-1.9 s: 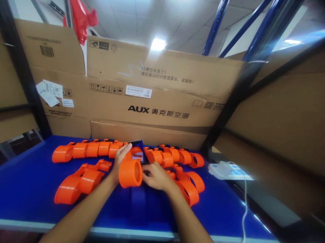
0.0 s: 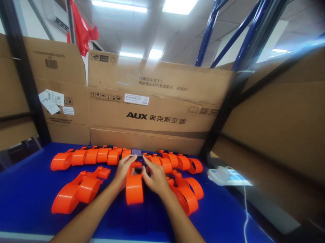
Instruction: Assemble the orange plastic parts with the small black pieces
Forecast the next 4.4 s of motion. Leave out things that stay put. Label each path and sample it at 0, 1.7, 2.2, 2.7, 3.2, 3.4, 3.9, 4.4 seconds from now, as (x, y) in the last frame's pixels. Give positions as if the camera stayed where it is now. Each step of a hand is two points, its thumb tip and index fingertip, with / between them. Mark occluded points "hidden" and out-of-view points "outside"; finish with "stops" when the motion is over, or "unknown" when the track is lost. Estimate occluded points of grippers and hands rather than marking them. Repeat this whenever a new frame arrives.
orange plastic tape dispenser: (135, 187) (125, 180) (134, 190) (129, 188) (124, 186) (124, 187) (126, 188) (133, 197)
small dark blue plastic cover: (141, 160) (144, 176) hidden hidden hidden hidden hidden hidden
small black plastic clip: hidden (128, 151) (137, 159) (143, 157) (144, 174) (144, 175) hidden hidden
small metal blade: hidden hidden hidden hidden (131, 152) (131, 152) (133, 153) (139, 161)
left hand: (138, 155)/(137, 158) (126, 150)/(127, 157) (137, 157)/(139, 159) unknown
right hand: (144, 167)/(142, 155) (143, 178)/(139, 175) (144, 164)/(142, 154) (147, 161)/(147, 155) (144, 173)/(144, 171) (144, 175)/(143, 173) (142, 177)/(143, 174) (144, 162)/(143, 159)

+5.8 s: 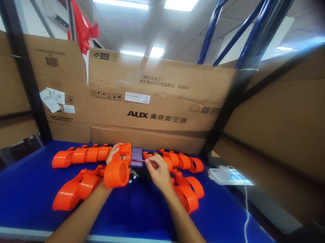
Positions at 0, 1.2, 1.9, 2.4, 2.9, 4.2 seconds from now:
orange plastic tape dispenser: (117, 172) (129, 172) (141, 169) (108, 183) (84, 191) (83, 191)
orange plastic tape dispenser: (104, 154) (104, 154) (104, 154) (104, 154) (104, 154) (133, 157)
left hand: (119, 146)/(121, 143) (126, 150)/(125, 145) (130, 178)/(131, 158) (88, 188)/(90, 181) (92, 161)/(95, 156) (128, 168)/(142, 146)
right hand: (147, 160)/(146, 161) (143, 164)/(140, 158) (144, 161)/(140, 157) (109, 180)/(111, 173) (89, 197)/(91, 183) (147, 148)/(147, 141)

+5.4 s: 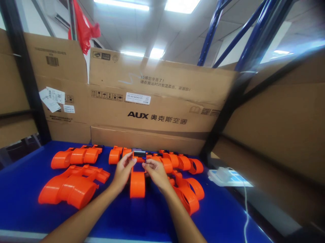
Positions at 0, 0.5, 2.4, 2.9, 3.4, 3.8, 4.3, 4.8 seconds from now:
orange plastic tape dispenser: (138, 182) (134, 183) (121, 176) (119, 176) (119, 178) (120, 179) (135, 188) (133, 194)
small dark blue plastic cover: (141, 155) (140, 156) (130, 149) (128, 148) (128, 148) (128, 148) (140, 155) (139, 161)
left hand: (135, 158)/(134, 152) (136, 157)/(137, 157) (122, 150)/(126, 156) (119, 148)/(123, 155) unknown
right hand: (142, 163)/(144, 163) (142, 164)/(143, 169) (141, 172)/(138, 172) (130, 176)/(125, 176) (128, 182)/(124, 174) (130, 181)/(125, 180) (144, 164)/(146, 153) (143, 167)/(142, 158)

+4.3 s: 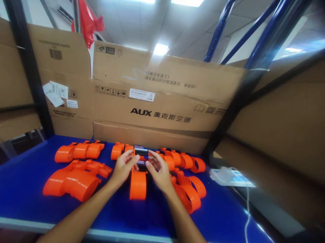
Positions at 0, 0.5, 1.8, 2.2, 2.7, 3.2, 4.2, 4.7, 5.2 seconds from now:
orange plastic tape dispenser: (138, 184) (136, 190) (135, 189) (133, 193) (131, 187) (127, 179) (129, 187) (127, 185) (129, 187)
small dark blue plastic cover: (142, 152) (142, 158) (143, 160) (147, 164) (155, 160) (148, 173) hidden hidden hidden
small black plastic clip: hidden hidden (136, 158) (137, 160) (133, 155) (128, 148) (145, 157) (150, 168) hidden
left hand: (139, 155)/(138, 151) (141, 157)/(140, 160) (141, 157)/(140, 159) (142, 161)/(141, 160) (138, 156)/(137, 155) (131, 149)/(132, 152) (133, 150)/(138, 160) (130, 146)/(137, 159) (134, 150)/(138, 160)
right hand: (147, 161)/(148, 150) (145, 164)/(144, 155) (146, 169)/(142, 154) (150, 166)/(143, 159) (153, 160)/(150, 160) (146, 174)/(143, 172) (148, 161)/(147, 154) (147, 166)/(149, 167) (148, 170)/(149, 171)

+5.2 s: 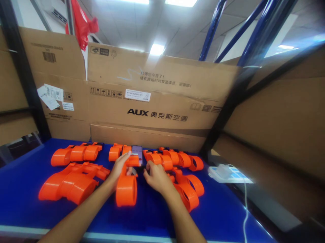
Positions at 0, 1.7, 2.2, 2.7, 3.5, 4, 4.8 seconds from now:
orange plastic tape dispenser: (126, 188) (123, 182) hidden hidden (133, 158) (102, 150) (102, 154)
small metal blade: (134, 154) (147, 155) (135, 169) hidden hidden hidden hidden
left hand: (131, 151)/(135, 161) (130, 154)/(130, 152) unknown
right hand: (146, 170)/(147, 171) (152, 155)/(151, 155) (137, 168)/(135, 167) (133, 180)/(134, 158) (157, 164)/(149, 150) (157, 162)/(150, 152) (157, 162)/(149, 154)

